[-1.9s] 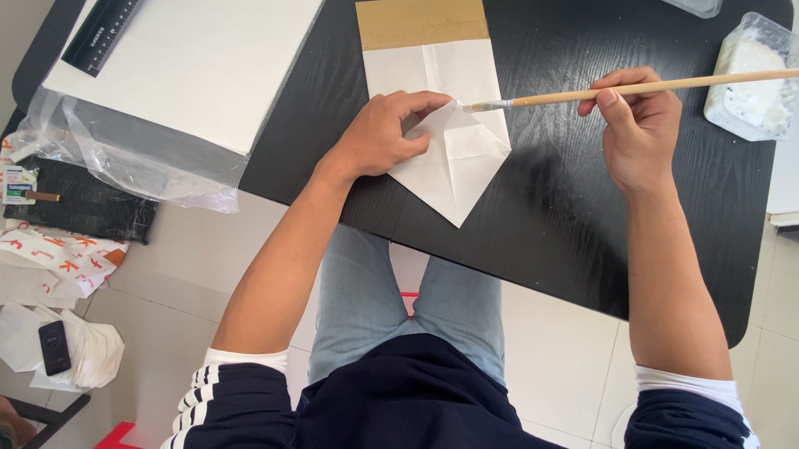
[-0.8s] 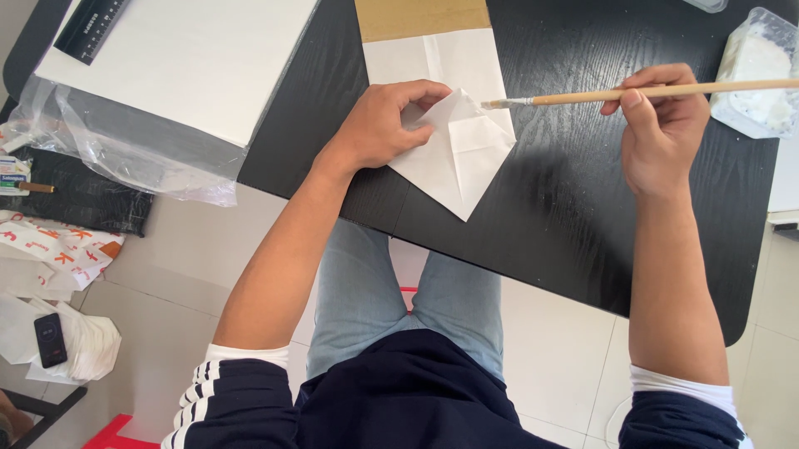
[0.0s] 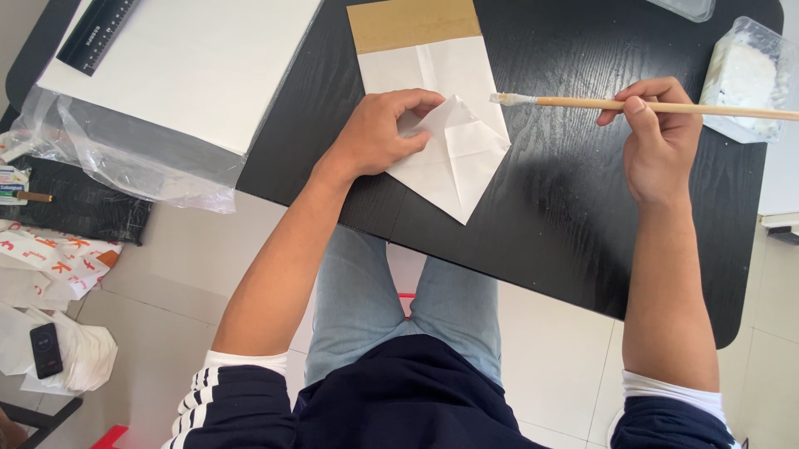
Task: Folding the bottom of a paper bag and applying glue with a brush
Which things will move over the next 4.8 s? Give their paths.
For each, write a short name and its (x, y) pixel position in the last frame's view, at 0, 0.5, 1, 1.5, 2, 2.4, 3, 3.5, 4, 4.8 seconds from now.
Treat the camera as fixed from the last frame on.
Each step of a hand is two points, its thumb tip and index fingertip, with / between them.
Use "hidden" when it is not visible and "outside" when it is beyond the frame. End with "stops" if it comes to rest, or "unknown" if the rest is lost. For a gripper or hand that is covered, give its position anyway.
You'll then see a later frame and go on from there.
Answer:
long wooden glue brush: (659, 107) (660, 113) (655, 122) (656, 124) (650, 130) (638, 130) (615, 127) (629, 124) (587, 164) (571, 182)
right hand: (629, 95)/(624, 100) (624, 105)/(628, 103) (626, 115)/(629, 106) (621, 118)/(623, 112) (615, 128)/(618, 122) (605, 126)/(607, 123) (592, 124)/(593, 120) (614, 117)/(616, 114) (558, 154)/(564, 149) (543, 166)/(547, 167)

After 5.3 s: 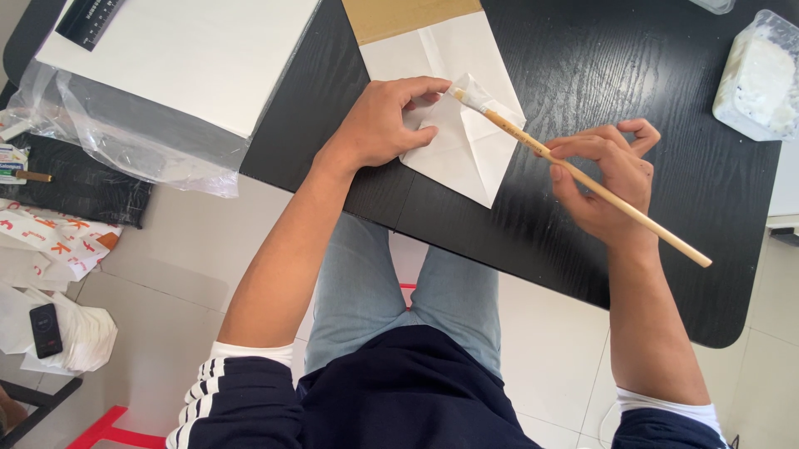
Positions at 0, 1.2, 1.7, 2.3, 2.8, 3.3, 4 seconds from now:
long wooden glue brush: (581, 176) (582, 181) (604, 168) (621, 167) (613, 168) (639, 143) (697, 130)
left hand: (431, 130)/(450, 90) (433, 135)/(449, 89) (432, 136)/(451, 88) (408, 320)/(448, 272) (411, 296)/(449, 239) (435, 240)/(443, 229) (414, 137)/(428, 85)
right hand: (552, 160)/(556, 160) (553, 157)/(557, 161) (589, 147)/(594, 150) (611, 149)/(613, 148) (598, 149)/(600, 150) (638, 138)/(628, 130) (667, 117)/(671, 112)

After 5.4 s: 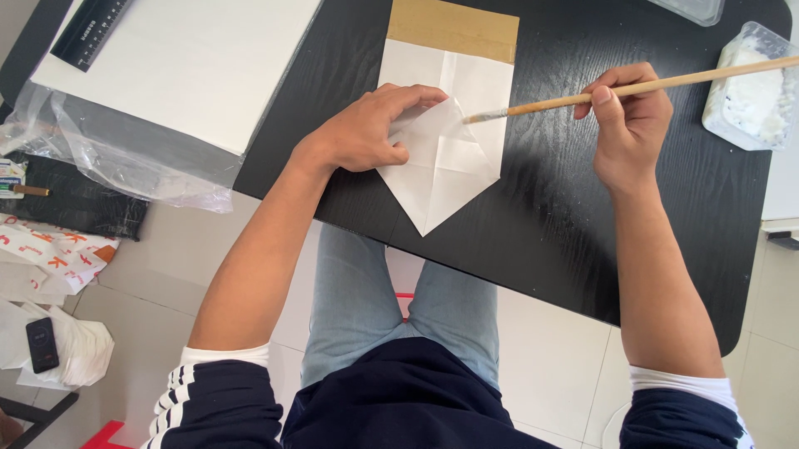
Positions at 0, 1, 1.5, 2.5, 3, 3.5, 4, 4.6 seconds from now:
long wooden glue brush: (637, 90) (637, 103) (635, 104) (740, 104) (780, 142) (748, 138) stops
left hand: (394, 150)/(445, 101) (394, 149)/(446, 101) (393, 150)/(446, 100) (397, 150)/(439, 95) (406, 150)/(437, 99) (407, 150)/(435, 102) (410, 147)/(431, 106) (415, 147)/(429, 111)
right hand: (598, 82)/(596, 90) (601, 95)/(597, 100) (597, 97)/(592, 97) (735, 104)/(736, 102) (765, 140)/(776, 129) (756, 194)/(787, 120) unknown

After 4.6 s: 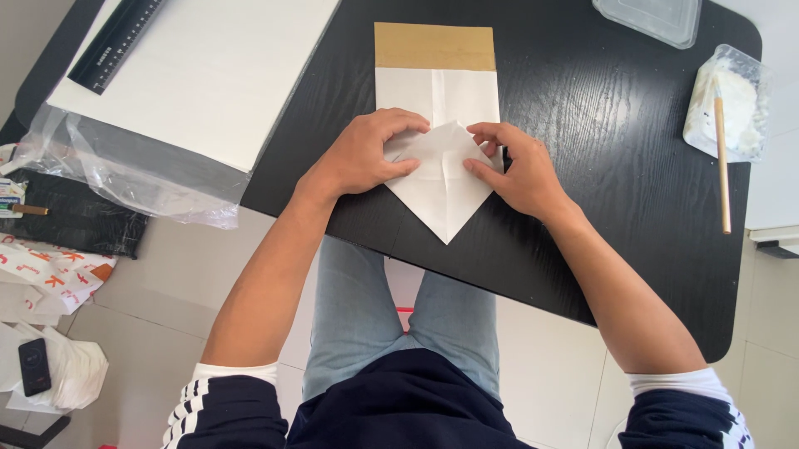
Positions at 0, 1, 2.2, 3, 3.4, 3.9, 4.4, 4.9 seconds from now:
left hand: (415, 163)/(429, 130) (415, 165)/(428, 155) (412, 166)/(428, 167) (416, 186)/(424, 180) (413, 205)/(427, 197) (410, 210)/(430, 199) (411, 211)/(426, 200) (425, 220)/(427, 201)
right hand: (470, 165)/(472, 132) (477, 164)/(468, 157) (482, 169)/(464, 169) (473, 177)/(457, 163) (473, 176)/(459, 163) (473, 175)/(460, 163) (474, 174)/(460, 162) (473, 173)/(462, 156)

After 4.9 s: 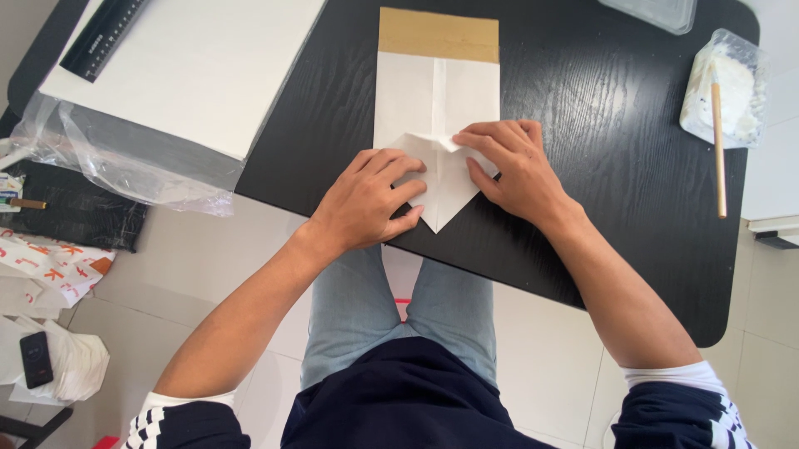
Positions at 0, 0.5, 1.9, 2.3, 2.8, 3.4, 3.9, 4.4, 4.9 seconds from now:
left hand: (421, 206)/(422, 187) (425, 209)/(426, 191) (418, 176)/(424, 151) (430, 228)/(432, 203) (432, 231)/(427, 190) (440, 245)/(436, 205) (433, 253)/(430, 232) (409, 170)/(430, 136) (412, 173)/(435, 157)

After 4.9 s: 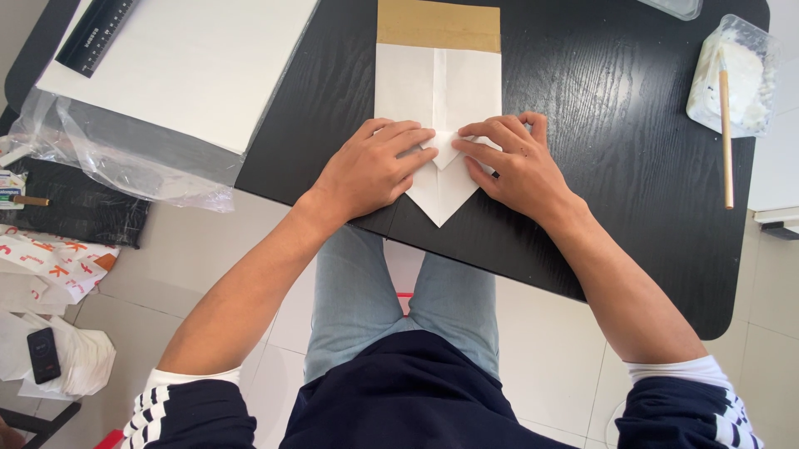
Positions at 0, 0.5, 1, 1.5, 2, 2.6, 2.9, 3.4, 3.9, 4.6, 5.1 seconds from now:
left hand: (413, 167)/(435, 150) (421, 163)/(436, 168) (413, 158)/(419, 150) (423, 164)/(434, 170) (427, 172)/(436, 169) (420, 173)/(431, 165) (423, 172)/(434, 168) (422, 180)/(435, 170) (420, 178)/(435, 163) (425, 183)/(438, 179) (425, 182)/(439, 181)
right hand: (469, 154)/(459, 145) (470, 158)/(457, 157) (473, 163)/(454, 161) (471, 177)/(451, 170) stops

